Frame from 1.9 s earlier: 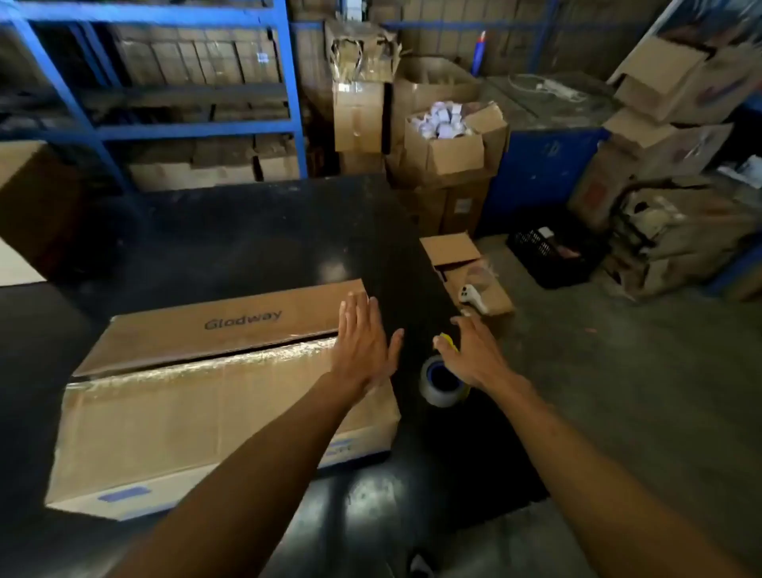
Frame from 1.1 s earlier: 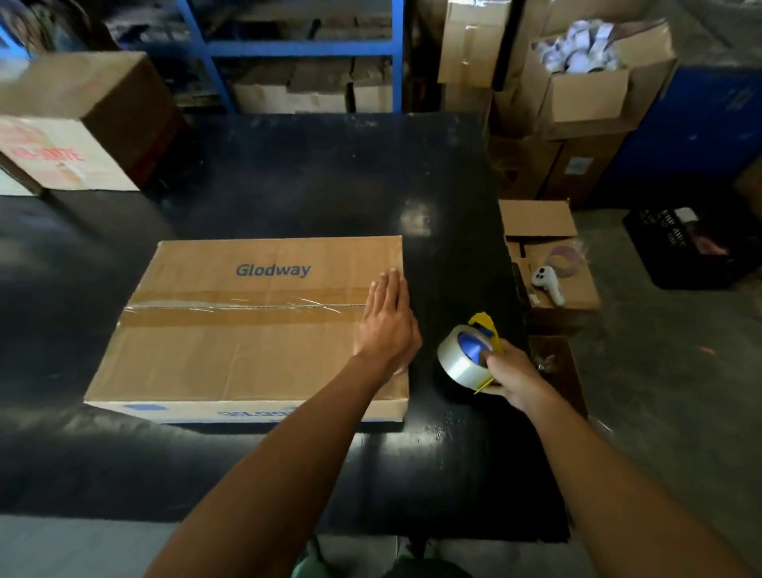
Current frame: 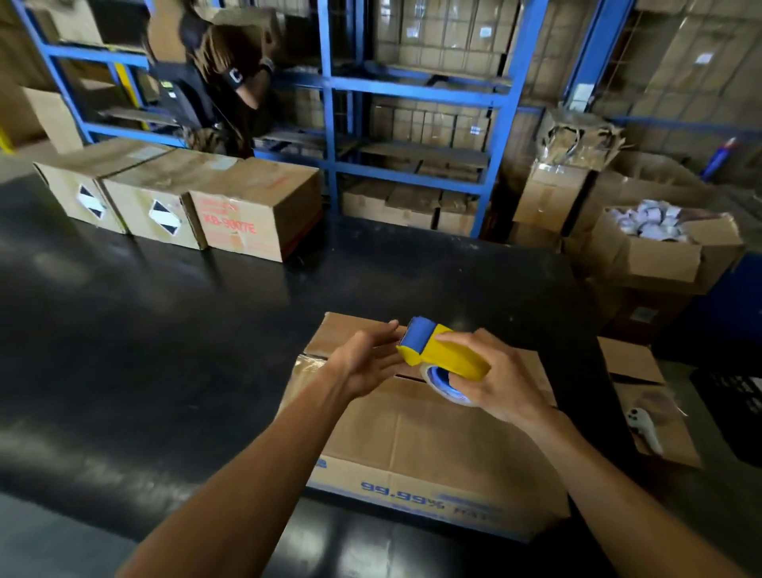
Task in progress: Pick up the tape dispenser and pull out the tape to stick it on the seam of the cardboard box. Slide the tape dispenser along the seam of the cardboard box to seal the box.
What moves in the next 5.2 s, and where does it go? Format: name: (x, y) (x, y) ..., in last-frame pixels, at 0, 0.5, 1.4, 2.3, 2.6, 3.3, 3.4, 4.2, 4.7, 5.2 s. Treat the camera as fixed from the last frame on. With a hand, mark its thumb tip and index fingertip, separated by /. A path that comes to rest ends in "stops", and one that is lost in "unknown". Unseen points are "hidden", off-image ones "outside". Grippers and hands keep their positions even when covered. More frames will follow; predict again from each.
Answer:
yellow and blue tape dispenser: (444, 359) (383, 346) (371, 363) (371, 365) (371, 364) (438, 377) (438, 379) (454, 384) (516, 397) (523, 398)
left hand: (397, 327)/(410, 337) (311, 330)/(315, 326) (297, 361)/(286, 356) (322, 375)/(308, 346) (334, 389)/(332, 355) (338, 387)/(334, 352) (342, 388)/(337, 353) (437, 423)/(408, 368) (478, 432)/(447, 373) (506, 439)/(473, 377)
right hand: (452, 378)/(441, 335) (384, 357)/(379, 322) (372, 377)/(362, 353) (372, 373)/(365, 352) (369, 370)/(355, 352) (433, 383)/(412, 366) (435, 383)/(415, 369) (455, 393)/(425, 374) (515, 406)/(485, 385) (523, 409)/(491, 386)

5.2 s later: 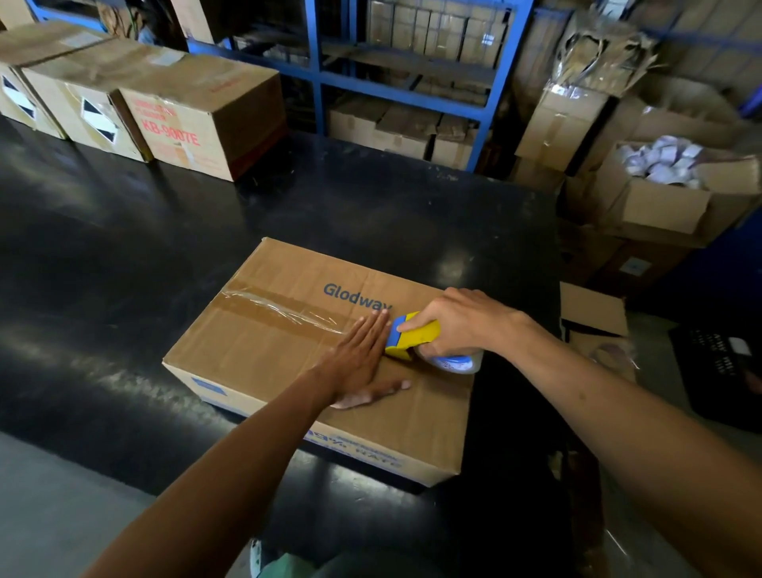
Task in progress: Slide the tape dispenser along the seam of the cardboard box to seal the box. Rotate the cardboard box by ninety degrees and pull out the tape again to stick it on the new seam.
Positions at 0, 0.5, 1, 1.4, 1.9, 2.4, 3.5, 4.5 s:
brown Glodway cardboard box: (327, 353) (327, 353) (327, 353) (327, 353) (322, 344) (359, 327) (329, 329) (329, 329)
yellow and blue tape dispenser: (423, 340) (488, 358) (532, 377) (506, 383) (538, 383) (445, 344) (385, 443) (307, 427)
left hand: (407, 380)/(388, 314) (449, 408)/(434, 334) (466, 416)/(448, 339) (470, 413)/(451, 340) (475, 370)/(449, 324) (373, 417)/(401, 373) (319, 346)/(351, 382) (254, 371)/(258, 370)
right hand: (421, 351)/(396, 324) (484, 367)/(464, 342) (532, 387)/(506, 356) (505, 399)/(482, 372) (531, 384)/(524, 350) (438, 336)/(452, 292) (375, 454)/(394, 393) (306, 465)/(298, 403)

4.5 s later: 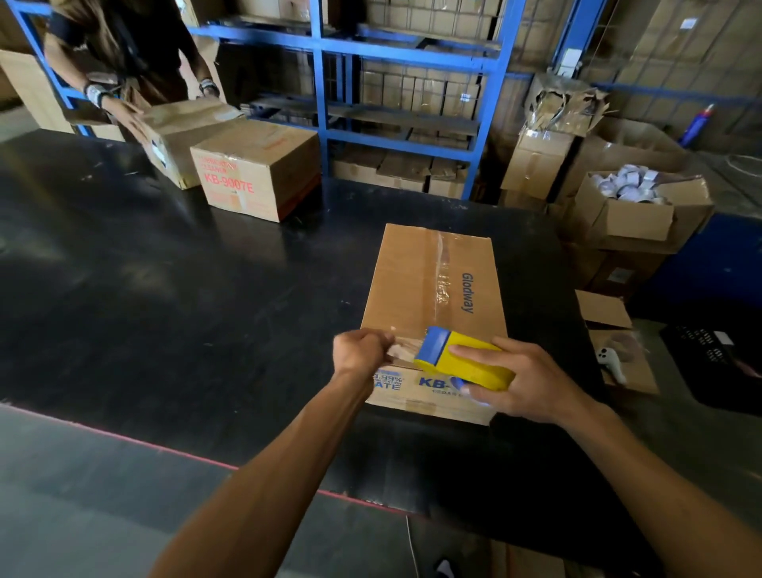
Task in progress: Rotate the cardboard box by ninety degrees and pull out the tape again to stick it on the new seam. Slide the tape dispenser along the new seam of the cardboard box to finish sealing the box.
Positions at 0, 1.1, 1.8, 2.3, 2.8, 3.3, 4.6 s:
yellow and blue tape dispenser: (464, 361) (468, 375) (460, 374) (461, 372) (460, 373) (515, 384) (566, 387)
left hand: (387, 345)/(392, 343) (354, 356)/(357, 354) (355, 357)/(356, 354) (391, 340)/(400, 315) (399, 373)/(407, 341) (386, 373)/(403, 341) (487, 395)/(498, 361)
right hand: (467, 389)/(456, 345) (476, 399)/(454, 368) (465, 393)/(444, 360) (464, 392)/(443, 361) (466, 396)/(445, 364) (520, 405)/(495, 367) (577, 413)/(549, 379)

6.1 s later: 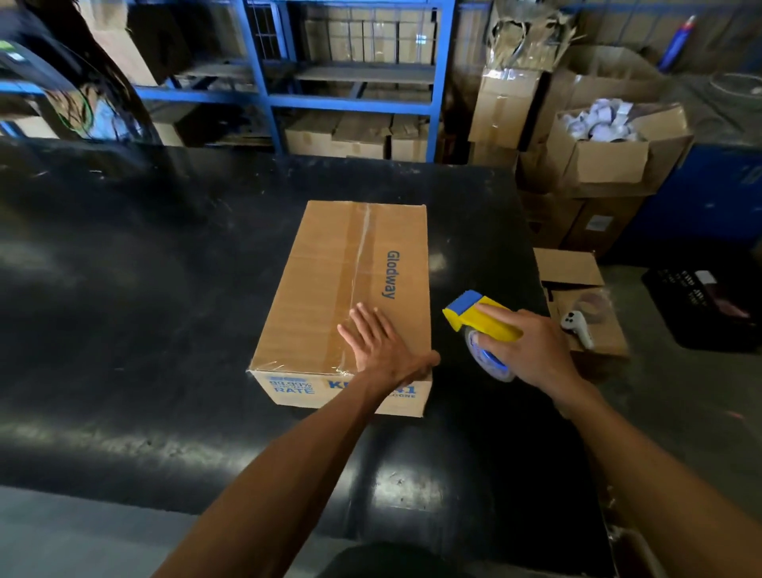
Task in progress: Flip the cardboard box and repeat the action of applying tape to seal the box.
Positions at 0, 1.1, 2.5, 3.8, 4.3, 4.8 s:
brown Glodway cardboard box: (351, 300) (350, 293) (386, 270) (376, 289) stops
yellow and blue tape dispenser: (483, 330) (479, 263) (458, 268) (454, 316) (397, 369) (382, 372)
left hand: (438, 351)/(370, 307) (432, 325)/(392, 267) (426, 335)/(428, 290) (400, 326)/(400, 310) (348, 322)/(366, 335) (343, 356)/(363, 351)
right hand: (476, 334)/(482, 303) (473, 251)/(480, 230) (450, 256)/(460, 237) (446, 306)/(462, 275) (394, 387)/(398, 341) (384, 369)/(390, 331)

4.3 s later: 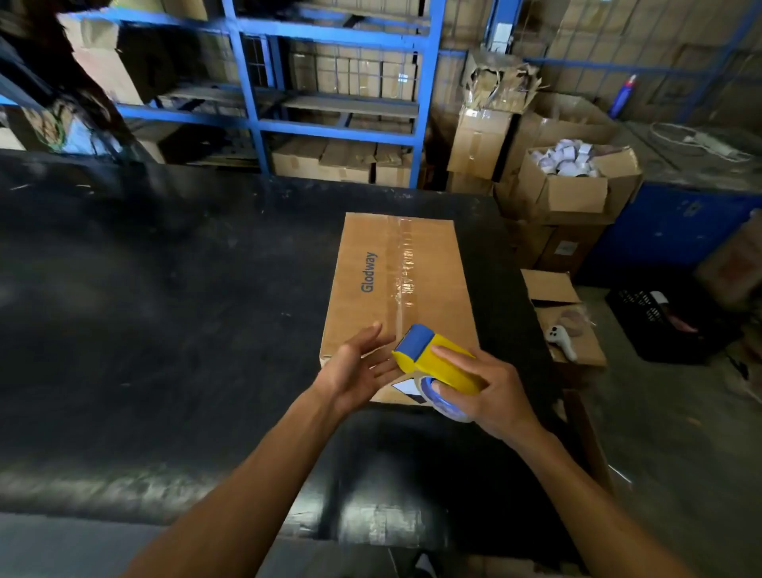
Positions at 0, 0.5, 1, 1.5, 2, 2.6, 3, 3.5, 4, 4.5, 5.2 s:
yellow and blue tape dispenser: (436, 369) (422, 373) (425, 372) (417, 367) (414, 358) (404, 366) (400, 364) (407, 360) (405, 358) (432, 364) (418, 364)
left hand: (384, 329)/(399, 341) (384, 359)/(400, 356) (405, 352)/(405, 354) (378, 353)/(388, 357) (338, 338)/(345, 343) (352, 344)/(356, 336) (360, 351)/(367, 350) (360, 332)/(361, 324) (356, 341)/(358, 327) (315, 320)/(314, 306) (325, 351)/(314, 338)
right hand: (435, 385)/(435, 345) (424, 370)/(428, 336) (430, 361)/(428, 330) (419, 356)/(417, 330) (418, 353)/(413, 320) (407, 377)/(400, 340) (403, 380)/(396, 343) (412, 380)/(405, 339) (410, 379)/(404, 338) (433, 384)/(428, 341) (425, 395)/(409, 363)

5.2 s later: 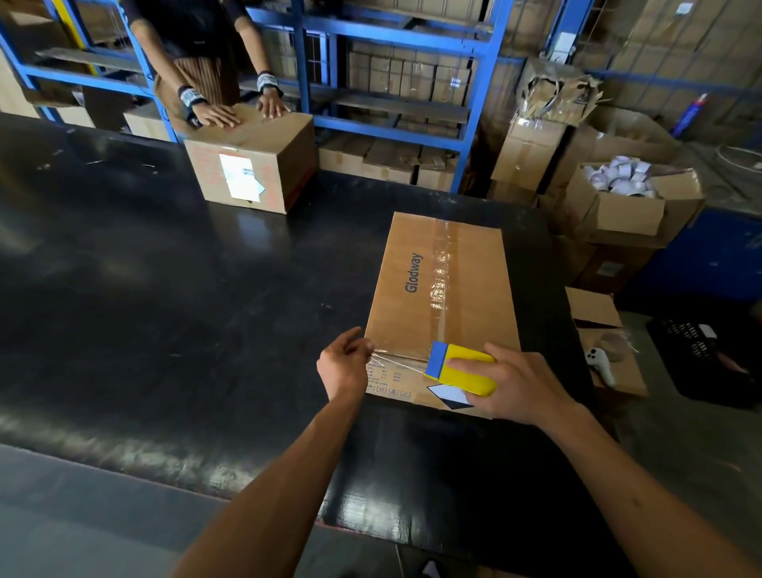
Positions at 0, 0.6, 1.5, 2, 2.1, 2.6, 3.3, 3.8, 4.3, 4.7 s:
yellow and blue tape dispenser: (462, 369) (459, 366) (452, 361) (453, 359) (459, 361) (486, 364) (498, 371) (538, 380) (539, 382) (586, 390)
left hand: (369, 345)/(358, 332) (369, 342)/(357, 322) (404, 362)/(417, 333) (392, 362)/(402, 332) (393, 360)/(402, 332) (423, 371)/(433, 337) (441, 369)/(449, 342) (456, 376)/(465, 340) (483, 381)/(493, 349) (484, 381)/(495, 349)
right hand: (467, 402)/(453, 367) (466, 398)/(450, 366) (453, 381)/(437, 350) (451, 377)/(435, 346) (461, 377)/(442, 346) (492, 380)/(471, 351) (503, 391)/(481, 359) (542, 403)/(519, 369) (548, 410)/(525, 374) (600, 431)/(574, 384)

